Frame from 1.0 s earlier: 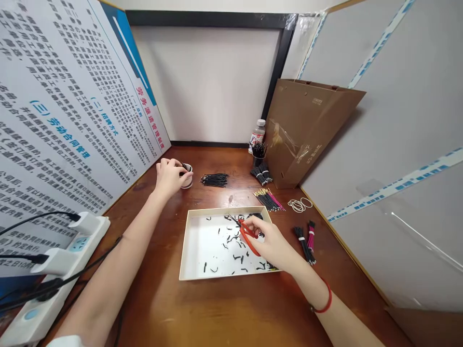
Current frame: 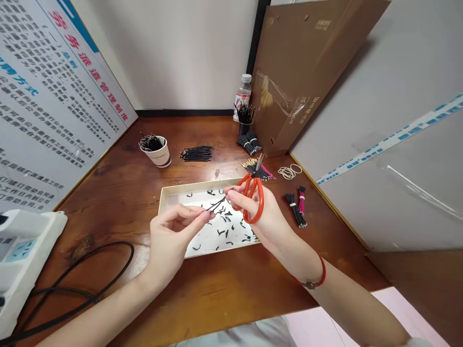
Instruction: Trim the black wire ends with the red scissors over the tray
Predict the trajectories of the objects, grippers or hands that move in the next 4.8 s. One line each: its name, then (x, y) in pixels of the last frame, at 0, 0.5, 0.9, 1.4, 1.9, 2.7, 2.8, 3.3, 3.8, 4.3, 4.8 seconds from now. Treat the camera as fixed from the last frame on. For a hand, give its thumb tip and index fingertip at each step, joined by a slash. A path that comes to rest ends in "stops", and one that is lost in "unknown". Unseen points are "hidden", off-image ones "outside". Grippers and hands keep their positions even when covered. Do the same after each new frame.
red-handled scissors: (254, 186) (232, 186) (242, 191) (231, 189) (228, 202) (228, 205) (228, 204) (230, 198) (210, 181) (240, 155) (231, 196)
short black wire: (216, 204) (213, 204) (205, 189) (206, 194) (198, 190) (200, 190) (200, 190) (198, 190) (193, 196) (197, 196) (197, 191)
left hand: (208, 214)/(199, 220) (222, 218)/(216, 209) (213, 191)/(213, 196) (214, 196)/(213, 193) (207, 190)/(203, 193) (208, 191)/(207, 190) (208, 191)/(207, 190) (208, 191)/(209, 190) (211, 196)/(205, 206) (204, 187)/(202, 192) (206, 190)/(208, 188)
right hand: (225, 191)/(237, 192) (207, 194)/(225, 191) (213, 196)/(234, 193) (215, 195)/(226, 194) (224, 208)/(227, 208) (225, 208)/(224, 210) (226, 208)/(224, 210) (223, 202)/(225, 199) (207, 188)/(205, 181) (214, 175)/(227, 168) (217, 198)/(223, 194)

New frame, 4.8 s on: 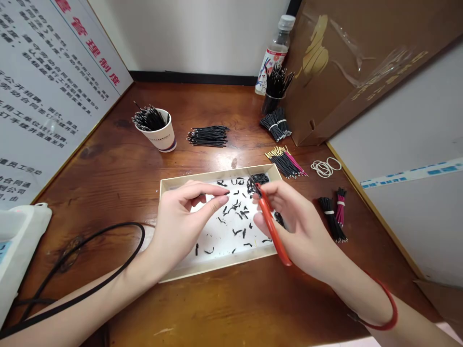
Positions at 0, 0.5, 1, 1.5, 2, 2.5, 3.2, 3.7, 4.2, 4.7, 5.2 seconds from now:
red-handled scissors: (266, 212) (255, 219) stops
right hand: (244, 212)/(252, 207) (254, 221)/(254, 223) stops

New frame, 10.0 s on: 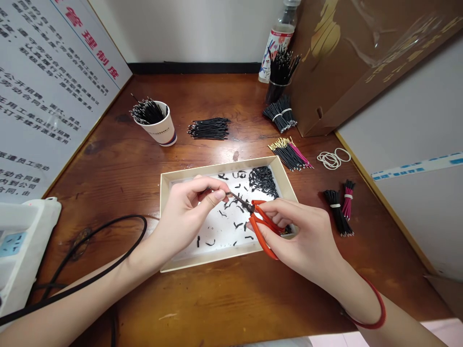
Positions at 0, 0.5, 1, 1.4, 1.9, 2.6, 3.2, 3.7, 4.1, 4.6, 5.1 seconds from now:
red-handled scissors: (255, 214) (256, 214) (255, 215) (255, 215) (255, 215) (255, 215) (255, 215) (254, 215) (254, 214) (265, 190) (275, 198)
short black wire: (213, 190) (213, 190) (214, 191) (213, 190) (213, 190) (213, 189) (213, 189) (214, 189) (214, 189) (221, 190) (226, 201)
left hand: (226, 190)/(230, 197) (227, 191)/(230, 197) (227, 191)/(230, 197) (227, 191)/(230, 198) (227, 189)/(230, 198) (226, 189)/(229, 198) (224, 188)/(227, 199) (225, 189)/(228, 200) (225, 190)/(228, 200) (232, 193)/(233, 193) (239, 202)/(239, 214)
right hand: (254, 219)/(256, 219) (257, 217)/(256, 219) (256, 218)/(256, 221) (257, 218)/(256, 219) (258, 217)/(257, 220) (254, 219)/(256, 221) (253, 218)/(258, 222) (253, 220)/(256, 223) (256, 219)/(255, 220) (237, 203)/(251, 194) (234, 214)/(250, 202)

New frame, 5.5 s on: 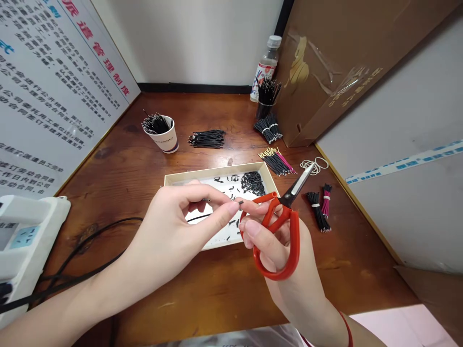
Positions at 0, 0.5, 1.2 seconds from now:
red-handled scissors: (280, 214) (280, 217) (297, 200)
short black wire: (213, 213) (213, 215) (216, 150)
left hand: (238, 203)/(241, 216) (236, 208)/(240, 215) (220, 150)/(214, 150)
right hand: (241, 219)/(242, 209) (241, 224)/(245, 217) (274, 195)/(276, 198)

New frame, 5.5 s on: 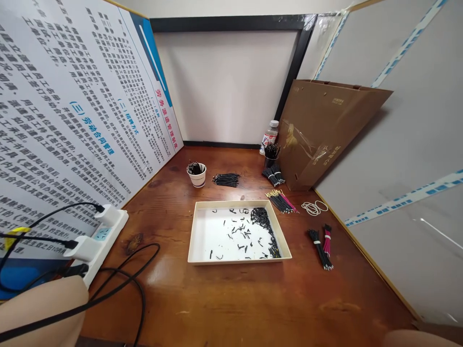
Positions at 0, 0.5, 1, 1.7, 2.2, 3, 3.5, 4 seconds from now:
red-handled scissors: hidden hidden (337, 216) (318, 219) (317, 218) (263, 201) (261, 208) (253, 225)
short black wire: hidden hidden hidden hidden hidden (242, 211) (233, 202) (232, 207)

